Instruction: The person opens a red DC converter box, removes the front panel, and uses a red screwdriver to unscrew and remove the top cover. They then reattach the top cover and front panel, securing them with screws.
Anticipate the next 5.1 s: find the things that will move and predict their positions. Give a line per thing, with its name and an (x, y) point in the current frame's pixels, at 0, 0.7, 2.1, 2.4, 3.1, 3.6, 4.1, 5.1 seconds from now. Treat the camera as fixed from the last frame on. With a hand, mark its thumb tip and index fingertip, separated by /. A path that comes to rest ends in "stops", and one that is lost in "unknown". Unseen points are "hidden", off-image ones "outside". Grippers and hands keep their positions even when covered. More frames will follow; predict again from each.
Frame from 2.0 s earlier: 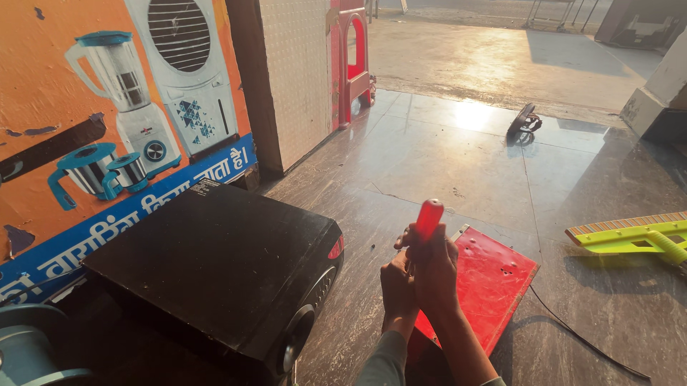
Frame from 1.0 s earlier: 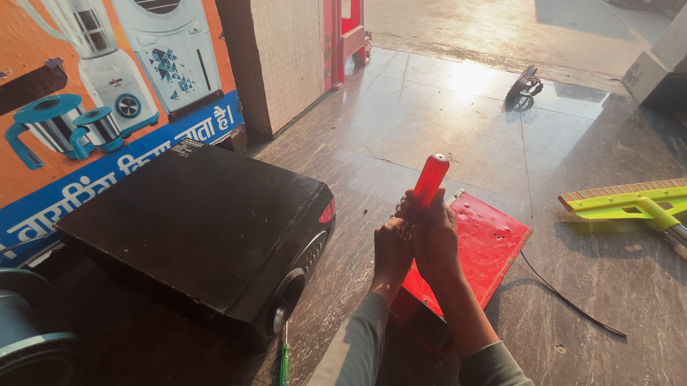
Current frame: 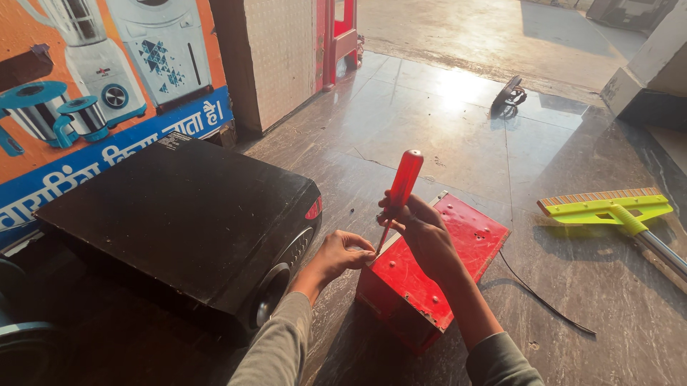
red-handled screwdriver: (401, 190) (453, 193) (518, 228) (527, 235) (544, 242) (540, 233) (503, 186) (493, 170)
red DC converter box: (432, 270) (429, 273) (422, 315) (419, 308) (417, 298) (419, 301) (417, 296) (416, 294)
white metal front panel: (429, 206) (411, 224) (378, 277) (378, 266) (381, 250) (385, 252) stops
left hand: (374, 255)/(374, 248) (378, 248)/(380, 251) (449, 252)/(445, 230) (441, 246)/(448, 235) (454, 243)/(460, 237) (452, 244)/(465, 241) (458, 241)/(464, 230) (460, 251)/(454, 242)
right hand: (403, 206)/(389, 195) (449, 206)/(454, 197) (486, 224)/(505, 224) (506, 224)/(517, 232) (526, 229)/(544, 232) (519, 221)/(538, 222) (484, 180)/(484, 177) (488, 143)/(489, 156)

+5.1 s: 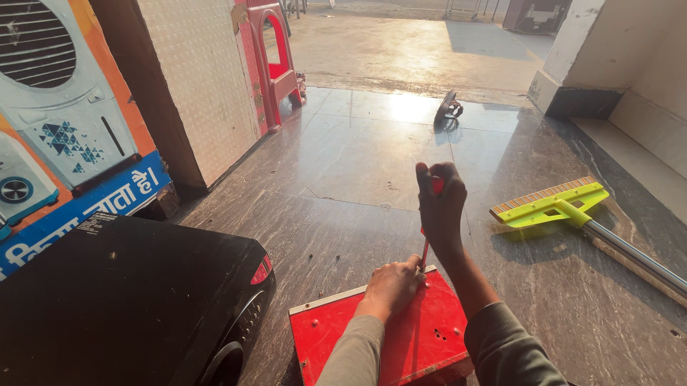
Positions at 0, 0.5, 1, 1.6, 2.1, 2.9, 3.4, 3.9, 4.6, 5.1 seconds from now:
red-handled screwdriver: (435, 195) (424, 257) (437, 214) (428, 210) (434, 210) (441, 214) (449, 214) (451, 218) (444, 218) (446, 227)
right hand: (424, 170)/(428, 182) (432, 166)/(428, 169) (434, 174)/(459, 177) (423, 194)/(429, 188) (430, 194)/(429, 189) (447, 195)/(435, 195) (447, 210)/(441, 187) (452, 196)/(475, 209) (437, 210)/(459, 193) (441, 211)/(452, 214)

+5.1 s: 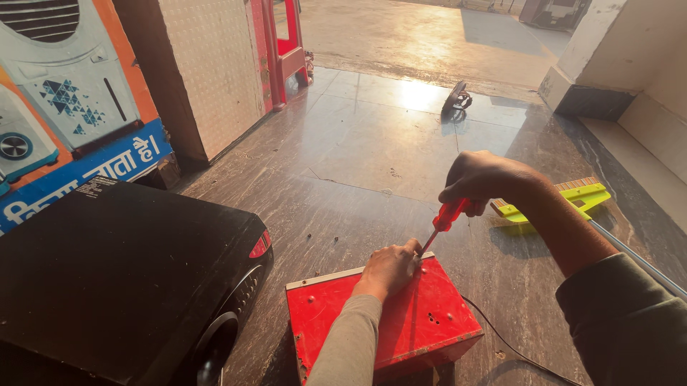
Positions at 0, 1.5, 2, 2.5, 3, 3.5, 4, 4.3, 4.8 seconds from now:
red-handled screwdriver: (448, 214) (445, 188) (453, 241) (429, 265) stops
red DC converter box: (384, 318) (388, 311) (386, 314) (382, 314) (381, 311) (382, 317) (382, 325) (371, 280) (366, 285)
white metal front panel: (354, 271) (352, 274) (348, 273) (337, 271) (341, 266) (332, 262) (335, 268) (389, 193) (364, 228)
left hand: (419, 260)/(417, 252) (391, 238)/(390, 237) (398, 237)/(382, 223) (394, 260)/(391, 259) (389, 256)/(387, 257) (397, 250)/(379, 261) (397, 255)/(385, 266) (414, 252)/(402, 255) (403, 268)/(387, 275)
right hand: (443, 199)/(453, 203) (466, 177)/(471, 184) (454, 239)/(464, 238) (426, 248)/(426, 251) (428, 249)/(433, 255) (419, 251)/(420, 252) (425, 255)/(427, 263) (439, 256)/(445, 263) (436, 257)/(446, 252)

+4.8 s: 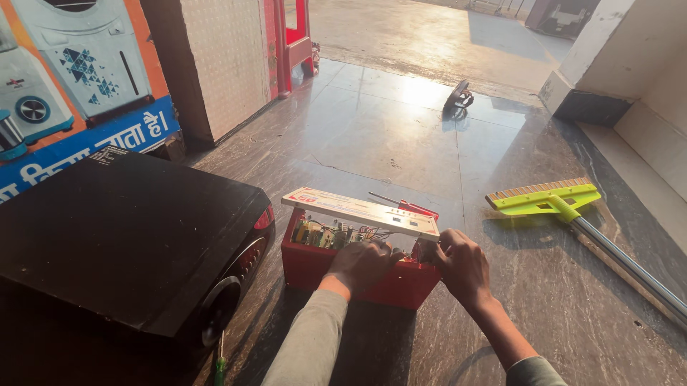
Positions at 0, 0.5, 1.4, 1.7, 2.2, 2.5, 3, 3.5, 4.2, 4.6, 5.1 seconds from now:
red-handled screwdriver: (413, 208) (413, 208) (413, 208) (413, 208) (413, 208) (413, 208) (413, 208) (396, 181) (389, 195) (371, 207) (386, 218)
red DC converter box: (362, 266) (361, 282) (363, 287) (364, 286) (367, 289) (365, 288) (367, 292) (366, 292) (368, 289) (373, 290) (374, 293)
white metal front panel: (363, 211) (357, 226) (374, 229) (359, 224) (370, 225) (374, 237) (371, 246) stops
left hand: (398, 252)/(382, 259) (387, 278)/(391, 270) (352, 230)/(345, 240) (336, 213)/(332, 226) (329, 214)/(309, 209) (323, 212)/(308, 208) (334, 225)/(312, 202) (327, 209)/(293, 208) (334, 210)/(311, 213) (324, 221)/(311, 211) (335, 218)/(306, 207)
right hand: (430, 242)/(439, 238) (422, 219)/(417, 211) (428, 213)/(429, 200) (418, 212)/(412, 201) (423, 207)/(428, 191) (425, 223)/(421, 225) (427, 238)/(454, 218) (402, 245)/(420, 213) (408, 216)/(411, 226) (402, 223)/(404, 224) (414, 219)/(414, 223)

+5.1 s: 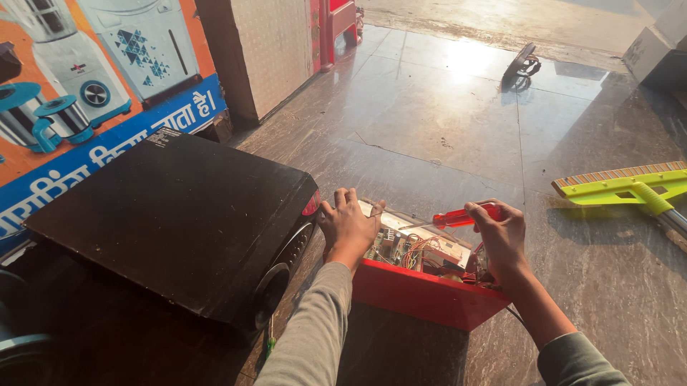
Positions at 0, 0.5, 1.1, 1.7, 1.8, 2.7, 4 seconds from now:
red-handled screwdriver: (455, 219) (462, 211) (461, 215) (445, 204) (454, 194) (469, 209) (469, 209)
white metal front panel: (419, 234) (411, 232) (415, 235) (417, 232) (416, 232) (396, 226) (415, 238)
left hand: (381, 201)/(351, 189) (354, 181)/(353, 213) (365, 187)/(358, 211) (369, 186)/(355, 205) (367, 183)/(350, 207) (357, 184)/(343, 206) (349, 200)/(338, 213)
right hand: (470, 206)/(468, 210) (492, 197)/(484, 207) (493, 195)/(482, 205) (463, 204)/(468, 192) (470, 203)/(479, 189) (440, 269)/(432, 242) (482, 221)/(487, 234)

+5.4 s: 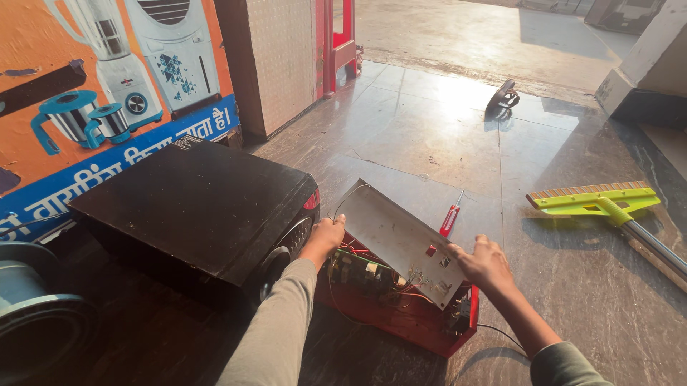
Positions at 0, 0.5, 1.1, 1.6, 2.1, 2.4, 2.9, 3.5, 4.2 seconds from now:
red DC converter box: (397, 298) (402, 300) (398, 297) (400, 281) (402, 282) (400, 282) (401, 259) stops
white metal front panel: (403, 241) (403, 230) (387, 272) (400, 356) (415, 356) (415, 356) (410, 346) (418, 336) (416, 333)
left hand: (347, 208)/(339, 223) (339, 210)/(333, 227) (343, 218)/(342, 238) (344, 220)/(343, 236) (347, 235)/(337, 236) (344, 230)/(337, 232) (340, 218)/(333, 214) (342, 216)/(335, 216) (338, 220)/(329, 218)
right hand: (449, 242)/(478, 235) (438, 221)/(444, 236) (453, 282)/(449, 271) (448, 358)/(446, 336) (465, 257)/(468, 273) (469, 251)/(462, 261) (470, 243)/(473, 236) (470, 239)/(473, 233) (470, 240)/(479, 230)

